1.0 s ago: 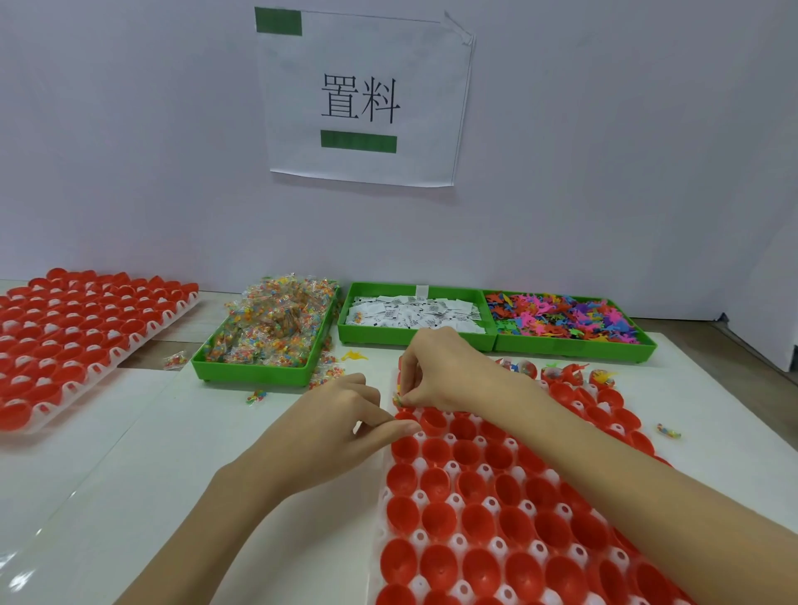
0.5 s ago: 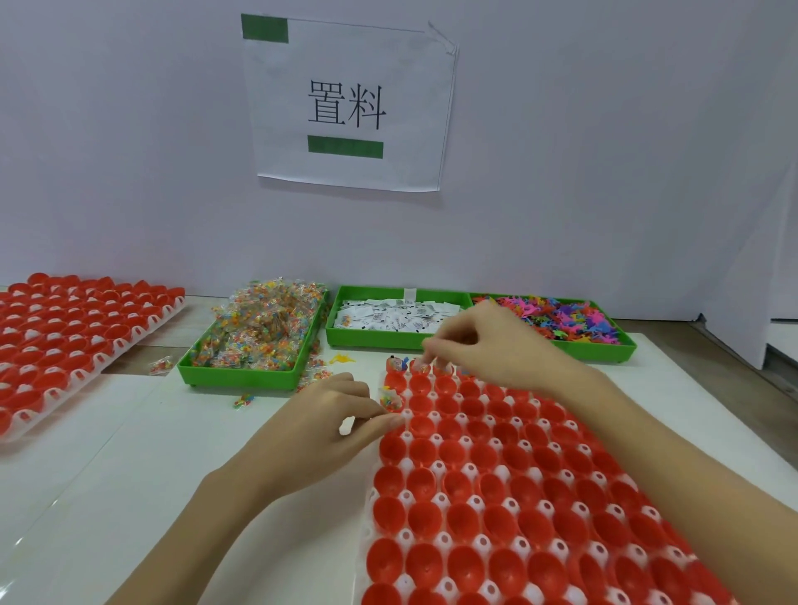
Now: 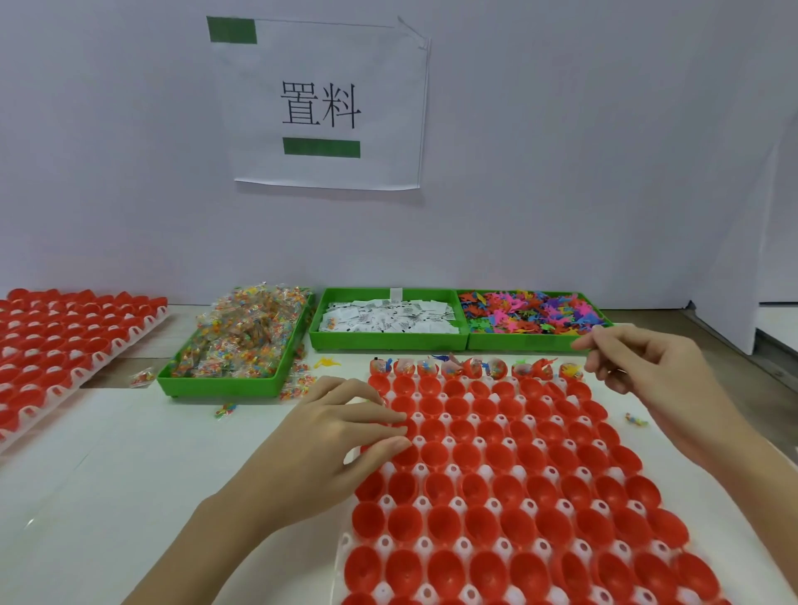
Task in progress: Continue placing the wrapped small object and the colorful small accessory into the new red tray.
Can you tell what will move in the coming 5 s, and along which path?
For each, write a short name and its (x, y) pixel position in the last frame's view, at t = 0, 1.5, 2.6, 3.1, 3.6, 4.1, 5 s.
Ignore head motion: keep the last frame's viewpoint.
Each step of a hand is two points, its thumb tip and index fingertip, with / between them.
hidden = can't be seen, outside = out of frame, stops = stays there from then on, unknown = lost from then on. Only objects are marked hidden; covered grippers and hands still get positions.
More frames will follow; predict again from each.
clear-wrapped colorful candy packet: hidden hidden (379, 371) (396, 387) (384, 381) (377, 378) (416, 401)
small orange-red plastic toy: hidden hidden hidden hidden hidden (530, 293) (424, 389)
left hand: (403, 438)/(412, 434) (276, 346)/(279, 349) (371, 385)/(368, 383) (393, 398)/(389, 392) (381, 395)/(374, 380) (376, 390)/(370, 379) (418, 413)/(412, 401)
right hand: (599, 330)/(575, 346) (440, 305)/(430, 309) (387, 375)/(381, 371) (437, 363)/(424, 366) (577, 301)/(558, 295) (534, 293)/(533, 292) (428, 394)/(423, 396)

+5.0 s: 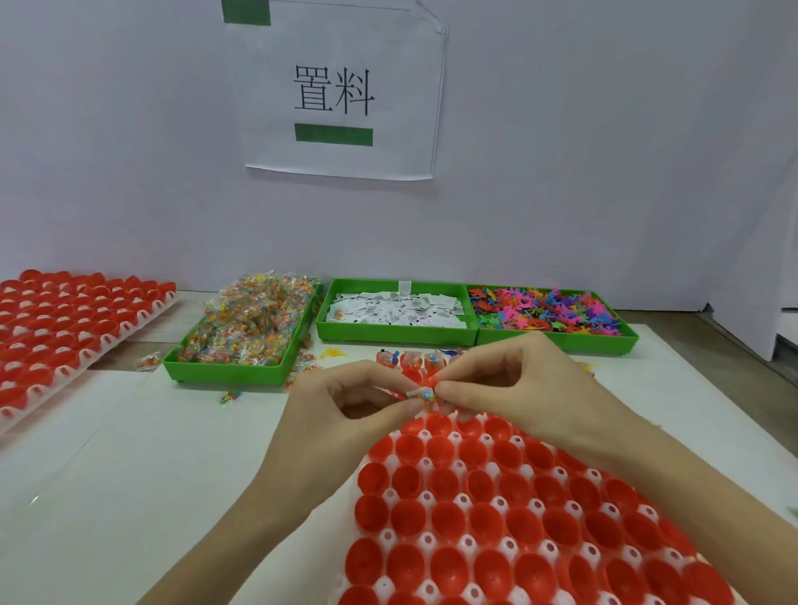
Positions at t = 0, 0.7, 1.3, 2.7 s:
clear-wrapped colorful candy packet: (424, 394) (406, 364) (406, 394) (405, 397)
small orange-red plastic toy: (433, 382) (417, 345) hidden hidden
left hand: (426, 407)/(420, 394) (387, 378)/(381, 358) (422, 433)/(416, 438) (420, 434)/(419, 429)
right hand: (436, 387)/(431, 390) (405, 357)/(407, 351) (402, 388)/(401, 373) (398, 380)/(403, 373)

